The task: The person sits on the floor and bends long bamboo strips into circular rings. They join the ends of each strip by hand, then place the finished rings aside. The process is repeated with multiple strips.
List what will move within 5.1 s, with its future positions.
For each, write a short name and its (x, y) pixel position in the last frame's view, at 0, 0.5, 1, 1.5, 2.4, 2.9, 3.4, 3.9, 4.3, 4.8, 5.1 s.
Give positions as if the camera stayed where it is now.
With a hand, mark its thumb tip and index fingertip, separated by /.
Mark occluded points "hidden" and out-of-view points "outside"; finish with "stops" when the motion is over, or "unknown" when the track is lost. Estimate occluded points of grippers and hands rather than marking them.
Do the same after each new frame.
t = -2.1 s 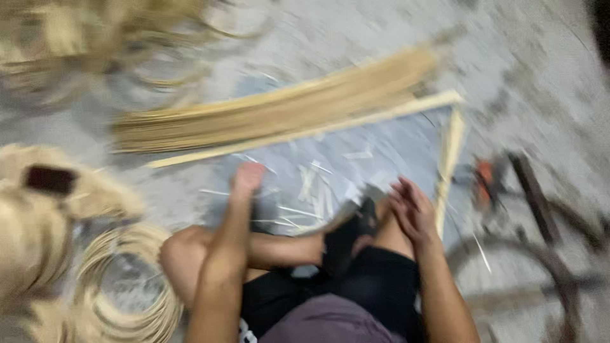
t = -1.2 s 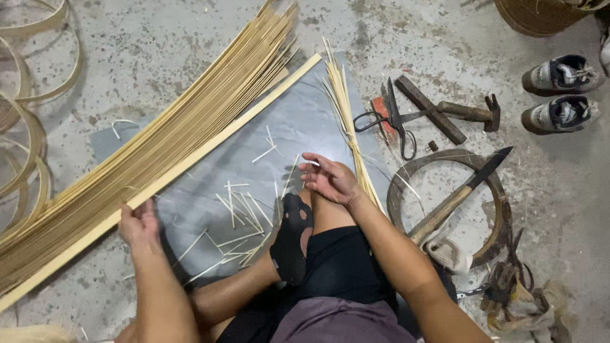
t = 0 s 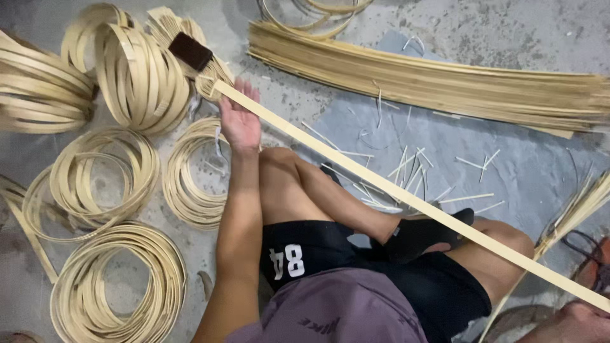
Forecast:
wide bamboo strip: (410, 198) (386, 241) (425, 271) (435, 269) (436, 264) (540, 316) outside outside outside outside outside
thin bamboo binding strip: (505, 300) (505, 300) (505, 300) (505, 300) (505, 300) (505, 300) outside outside outside outside outside
left hand: (218, 100)/(228, 84) (361, 118)/(364, 118) (439, 227)/(447, 218) (432, 228)/(444, 219) (432, 240)/(452, 225) (429, 230)/(445, 222) (435, 219)/(446, 214) (438, 224)/(450, 218) (438, 219)/(451, 213) (437, 225)/(451, 219) (431, 226)/(449, 220)
right hand: outside (566, 227)/(563, 212) (457, 257)/(461, 239) (453, 253)/(460, 240) (448, 250)/(455, 238) (565, 327)/(571, 327) outside (512, 311)/(524, 313) (480, 340)/(483, 340) outside outside

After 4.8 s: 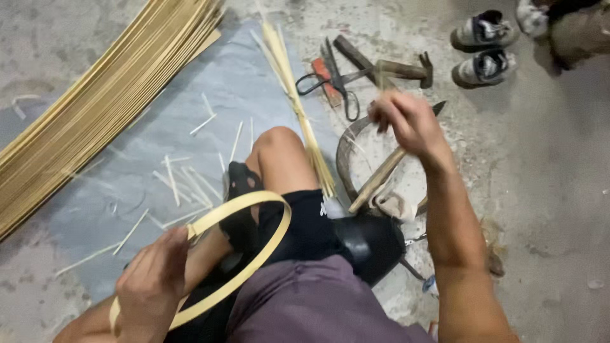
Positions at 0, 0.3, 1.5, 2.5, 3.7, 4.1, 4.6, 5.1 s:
wide bamboo strip: (234, 283) (234, 289) (225, 285) (233, 265) (213, 289) (237, 266) (220, 288) (216, 298)
thin bamboo binding strip: (381, 81) (315, 86) (241, 228) (200, 211) (220, 250) (221, 265) (235, 284) (204, 235)
left hand: (185, 242)/(181, 230) (186, 246)/(180, 233) (201, 260)/(194, 233) (209, 265)/(211, 240) (200, 248)/(207, 244) (216, 252)/(202, 238) (206, 249)/(192, 236) (198, 252)/(207, 241)
right hand: (372, 97)/(368, 102) (316, 87)/(316, 92) (264, 234)/(260, 230) (210, 222)/(219, 225) (229, 243)/(209, 245) (185, 233)/(192, 231) (205, 252)/(190, 250) (229, 249)/(212, 252)

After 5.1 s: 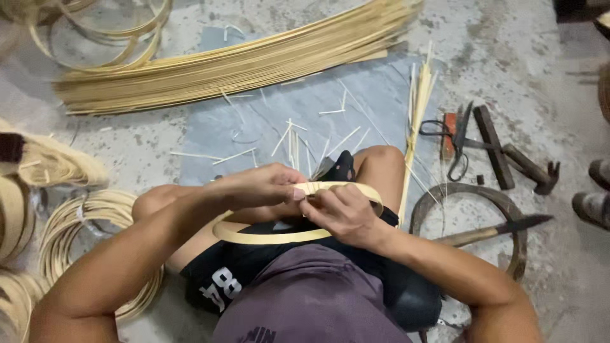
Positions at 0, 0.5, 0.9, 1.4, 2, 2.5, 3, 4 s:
wide bamboo strip: (291, 237) (307, 233) (299, 237) (305, 277) (263, 128) (267, 118) (266, 140) (253, 133)
thin bamboo binding strip: (311, 189) (304, 130) (287, 245) (277, 170) (257, 168) (266, 173) (270, 183) (296, 109)
left hand: (303, 196)/(309, 194) (305, 209)/(306, 195) (304, 206)/(296, 193) (252, 124)/(263, 130) (238, 163)/(241, 151) (255, 178)/(255, 171) (260, 184)/(262, 183) (240, 157)/(244, 150)
right hand: (322, 211)/(312, 202) (307, 177)/(314, 177) (304, 207)/(292, 196) (298, 157)/(283, 146) (266, 178)/(270, 188) (271, 172)/(273, 181) (283, 185)/(272, 173) (307, 160)/(302, 151)

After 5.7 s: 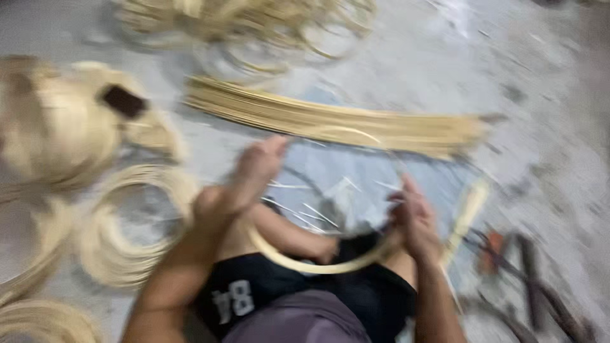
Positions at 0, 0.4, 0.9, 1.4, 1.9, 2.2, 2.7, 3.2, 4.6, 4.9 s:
wide bamboo strip: (319, 269) (311, 259) (327, 280) (327, 277) (319, 245) (323, 115) hidden hidden hidden hidden
tied bundle of thin bamboo strips: (467, 214) (467, 214) (467, 214) (467, 214) (467, 214) (467, 214) (467, 214) (545, 221) (530, 224) (530, 224)
wide bamboo strip: hidden hidden hidden hidden hidden hidden hidden hidden (481, 225) (530, 239)
pair of wide bamboo strips: hidden hidden hidden hidden hidden hidden hidden hidden (321, 198) (319, 184)
left hand: (280, 147)/(281, 146) (289, 137)/(284, 118) (308, 200)/(307, 173) (303, 183)/(304, 158) (284, 187)/(284, 157) (271, 135)/(256, 115) (308, 170)/(310, 169) (338, 149)/(338, 147) (332, 190)/(327, 188) (330, 181)/(329, 178)
right hand: (405, 202)/(401, 183) (397, 207)/(398, 189) (380, 171)/(392, 158) (427, 159)/(428, 143) (418, 185)/(422, 165) (422, 194)/(422, 182) (446, 261)/(451, 254) (494, 263)/(506, 255) (437, 252)/(440, 245) (433, 248)/(436, 241)

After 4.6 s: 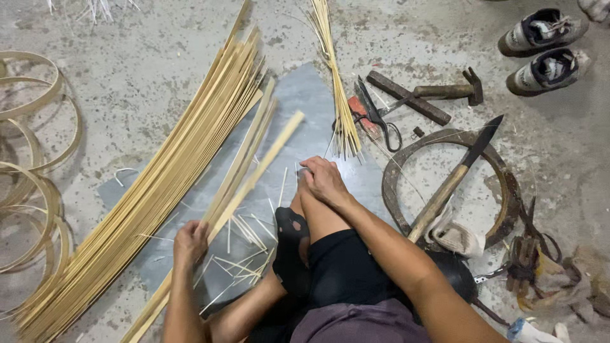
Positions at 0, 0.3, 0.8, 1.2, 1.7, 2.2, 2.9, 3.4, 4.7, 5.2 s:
wide bamboo strip: (227, 191) (209, 199) (219, 228) (180, 253) (114, 323) outside hidden hidden hidden hidden
wide bamboo strip: (219, 224) (222, 232) (222, 232) (222, 232) (222, 232) (222, 232) (222, 232) (135, 245) (177, 271) outside
left hand: (205, 225)/(202, 226) (189, 230)/(187, 226) (183, 261)/(185, 246) (193, 280)/(185, 273) (211, 249)/(205, 244) outside (182, 232)/(188, 230) (194, 227)/(206, 225) (139, 307)/(143, 291) outside
right hand: (305, 172)/(301, 164) (302, 169)/(299, 161) (312, 139)/(306, 134) (304, 155)/(299, 151) (264, 205)/(254, 204) (235, 215)/(228, 216) (266, 185)/(260, 181) (284, 188)/(276, 187) (311, 124)/(303, 128) unknown

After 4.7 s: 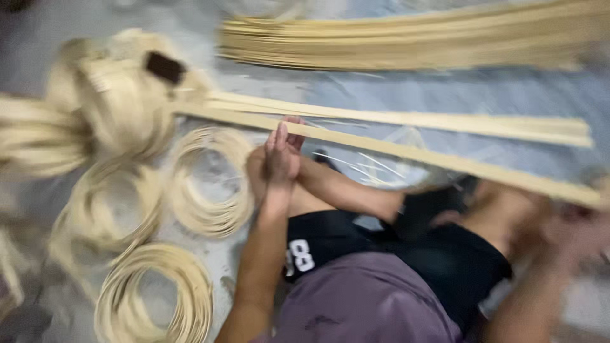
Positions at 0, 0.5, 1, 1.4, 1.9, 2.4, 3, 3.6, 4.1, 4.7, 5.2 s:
wide bamboo strip: (381, 148) (358, 181) (382, 225) (461, 237) (475, 232) (481, 233) (601, 275) outside outside (499, 239) (491, 236)
thin bamboo binding strip: hidden hidden hidden hidden hidden hidden hidden outside (564, 243) (451, 293) (502, 316)
left hand: (281, 123)/(289, 115) (176, 151)/(174, 137) unknown

